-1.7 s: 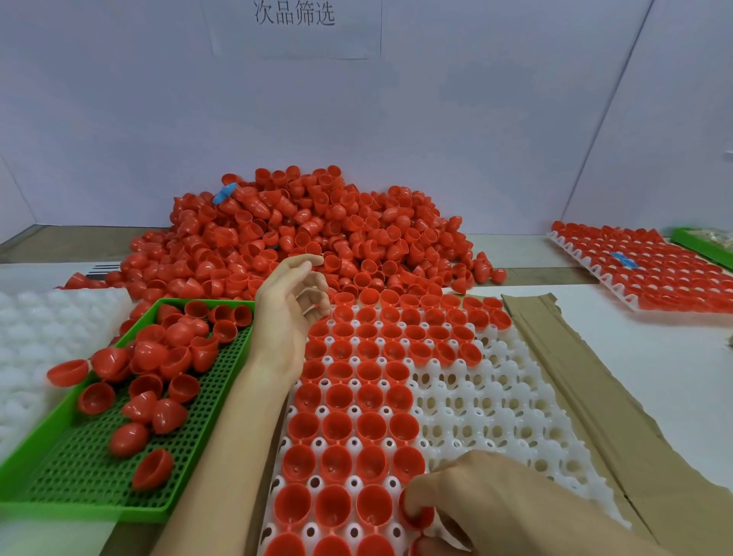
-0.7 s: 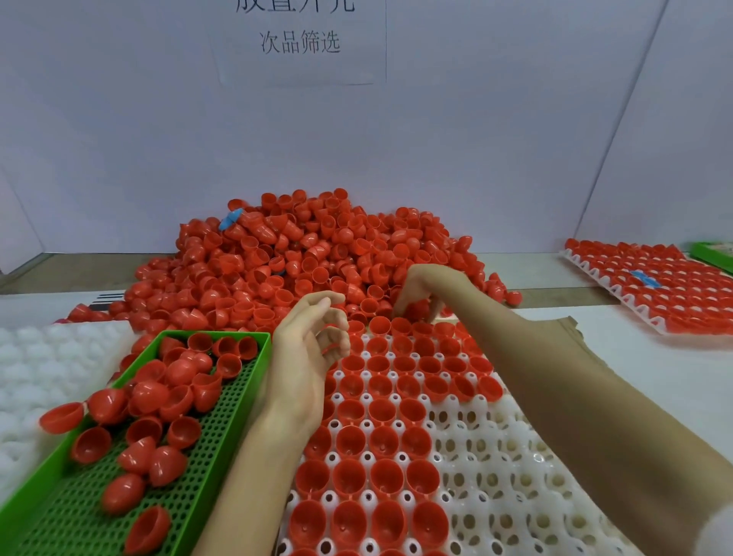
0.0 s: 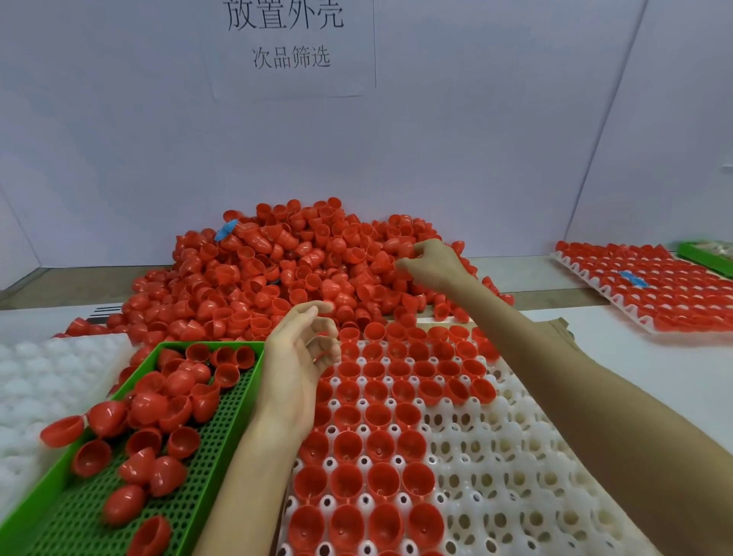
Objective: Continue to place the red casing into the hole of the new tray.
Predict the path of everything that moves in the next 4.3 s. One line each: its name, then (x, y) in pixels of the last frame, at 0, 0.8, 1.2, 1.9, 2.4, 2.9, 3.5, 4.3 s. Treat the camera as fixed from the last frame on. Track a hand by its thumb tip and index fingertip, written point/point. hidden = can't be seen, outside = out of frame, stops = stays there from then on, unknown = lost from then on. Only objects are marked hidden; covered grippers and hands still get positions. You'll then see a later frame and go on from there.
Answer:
red plastic casing: (404, 266) (406, 329) (407, 330) (393, 339) (397, 364) (447, 437) (445, 445) (445, 445)
red plastic casing: hidden (372, 338) (373, 326) (367, 315) (382, 334) (459, 403) (437, 411) (438, 415)
left hand: (316, 309)/(337, 308) (391, 339)/(389, 322) (389, 339)/(388, 316) (369, 323)/(376, 292) (390, 337)/(396, 314) (325, 304)/(343, 296) (323, 307)/(341, 301) (347, 309)/(334, 279)
right hand: (402, 265)/(416, 269) (385, 346)/(385, 328) (399, 330)/(399, 334) (402, 332)/(397, 329) (395, 352)/(385, 344) (437, 427)/(430, 424) (432, 406)/(424, 415) (367, 303)/(372, 263)

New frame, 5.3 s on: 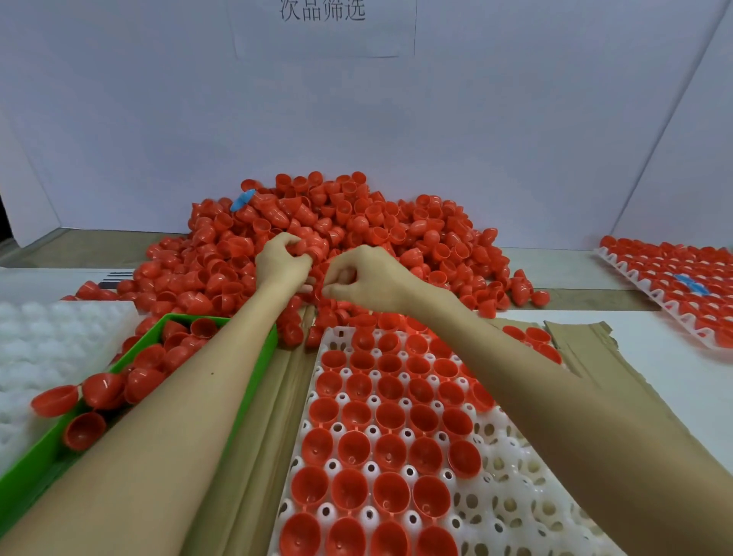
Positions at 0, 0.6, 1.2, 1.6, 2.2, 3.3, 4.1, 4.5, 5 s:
red plastic casing: (329, 318) (338, 331) (336, 335) (337, 338) (337, 337) (330, 351) (348, 350) (358, 350) (358, 350)
red plastic casing: hidden hidden hidden hidden (324, 236) (328, 278) (396, 298) (445, 295) (464, 445)
red plastic casing: hidden (296, 258) (296, 259) (295, 254) (304, 237) (281, 273) (348, 275) (374, 284) (362, 280)
red plastic casing: hidden hidden hidden hidden hidden (303, 277) (369, 285) (372, 315) (361, 310)
left hand: (304, 255)/(302, 239) (302, 264)/(301, 250) (304, 264)/(301, 250) (303, 260)/(303, 246) (320, 233)/(314, 219) (299, 271)/(288, 256) (370, 276)/(358, 261) (387, 284)/(393, 275) (373, 279)/(379, 272)
right hand: (326, 289)/(328, 292) (346, 310)/(339, 311) (338, 316)/(333, 316) (338, 320)/(334, 321) (340, 320)/(337, 322) (328, 339)/(324, 330) (390, 302)/(388, 276) (463, 301)/(454, 300) (469, 398)/(456, 398)

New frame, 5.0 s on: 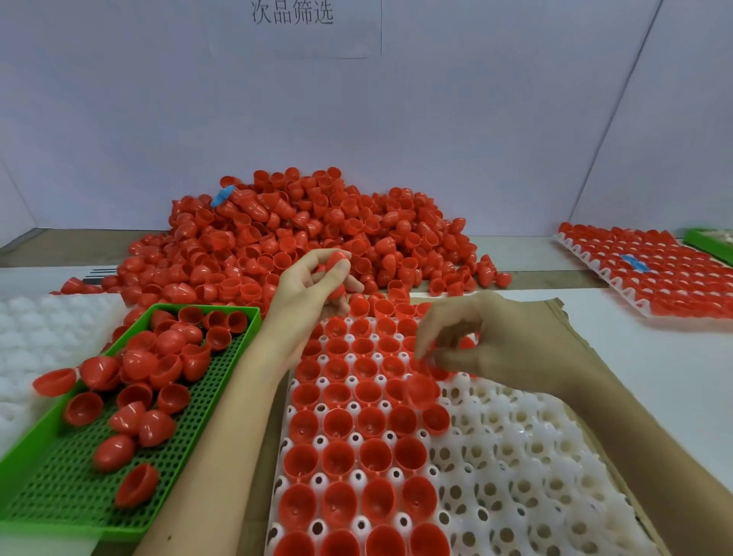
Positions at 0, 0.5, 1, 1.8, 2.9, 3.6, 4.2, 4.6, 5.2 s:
red plastic casing: (420, 390) (457, 494) stops
red plastic casing: (337, 264) (337, 265) (339, 266) (374, 278) (397, 303) (397, 314) (393, 302) (306, 317) (159, 342)
red plastic casing: (337, 291) (336, 293) (338, 293) (358, 308) (410, 324) (424, 323) (421, 319) (432, 316) (431, 315)
left hand: (346, 263)/(352, 257) (346, 263)/(351, 256) (349, 265)/(352, 258) (371, 274)/(397, 279) (388, 297)/(404, 290) (404, 326)/(411, 305) (395, 305)/(406, 304) unknown
right hand: (430, 358)/(418, 357) (446, 430)/(425, 436) (446, 427)/(432, 434) (430, 367)/(419, 348) (417, 317)/(409, 318) (422, 317)/(423, 317) (430, 307)/(423, 312) (437, 308)/(424, 311) (438, 310)/(425, 315)

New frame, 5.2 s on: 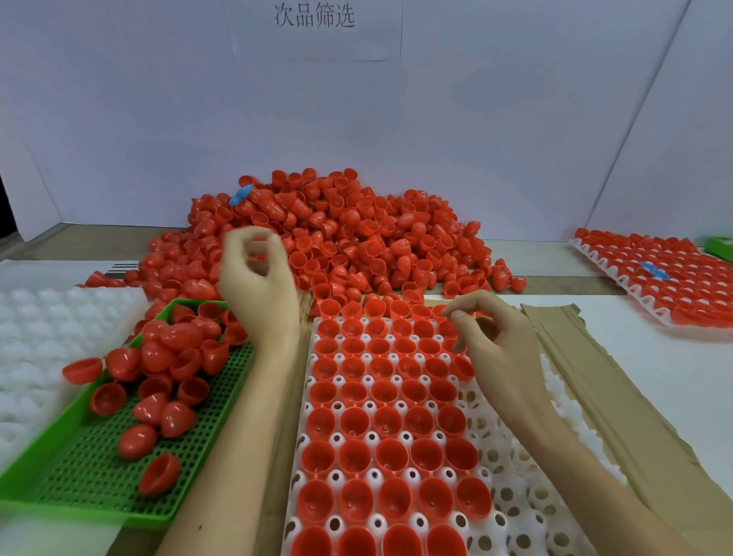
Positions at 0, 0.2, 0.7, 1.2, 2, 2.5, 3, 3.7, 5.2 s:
red plastic casing: (449, 316) hidden hidden hidden hidden hidden (438, 319) (429, 332) hidden
red plastic casing: hidden hidden hidden (312, 273) (315, 206) (440, 285) (410, 308) (419, 308) hidden
left hand: (269, 234)/(266, 230) (361, 262)/(363, 256) (354, 303)/(350, 277) (304, 280)/(312, 274) (330, 200)/(333, 209) (437, 276)/(454, 273) (429, 318)/(437, 281) (423, 301)/(424, 300) (400, 267)/(431, 297)
right hand: (456, 312)/(443, 316) (453, 314)/(441, 317) (464, 309)/(453, 311) (462, 309)/(452, 313) (459, 311)/(450, 315) (433, 315)/(445, 277) (447, 305)/(439, 310) (423, 339)/(418, 313) unknown

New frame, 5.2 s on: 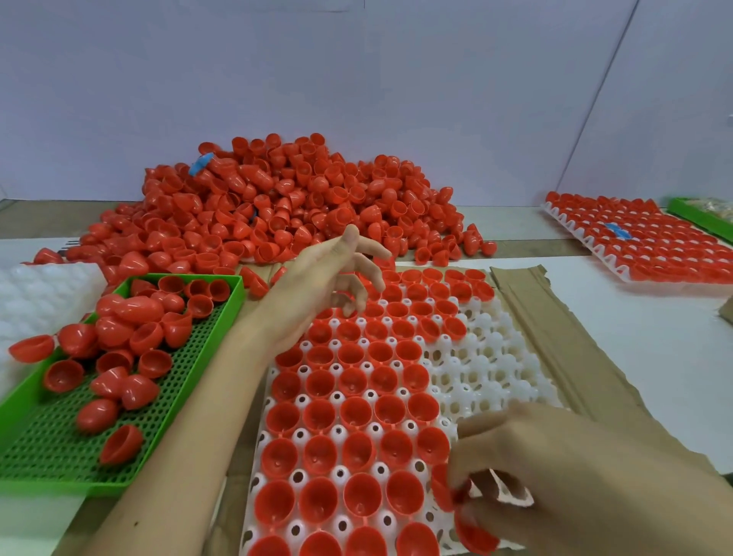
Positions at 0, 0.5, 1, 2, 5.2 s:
red plastic casing: hidden hidden hidden (336, 211) (13, 381)
red plastic casing: hidden hidden hidden (341, 231) (62, 385)

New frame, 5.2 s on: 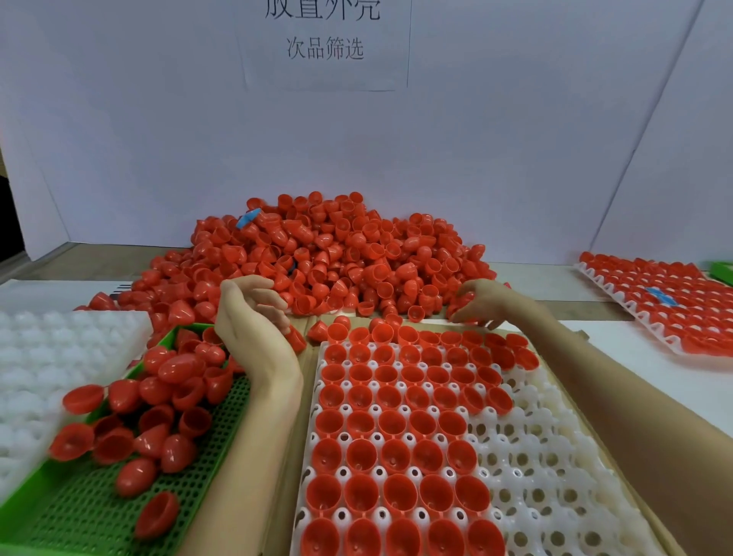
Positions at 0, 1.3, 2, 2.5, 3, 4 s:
red plastic casing: (460, 304) (450, 305) (395, 288) (398, 302) (401, 312) (375, 298)
red plastic casing: hidden hidden (416, 267) (431, 303) (434, 308) (423, 313)
red plastic casing: hidden hidden (382, 314) (369, 316) (373, 323) (371, 328)
left hand: (228, 288)/(270, 285) (256, 287)/(296, 290) (380, 292)/(379, 277) (397, 308)/(400, 291) (397, 311)/(411, 301) (371, 289)/(396, 283)
right hand: (452, 319)/(456, 299) (452, 313)/(445, 314) (404, 271)/(400, 267) (417, 304)/(412, 295) (415, 314)/(414, 297) (421, 308)/(411, 320)

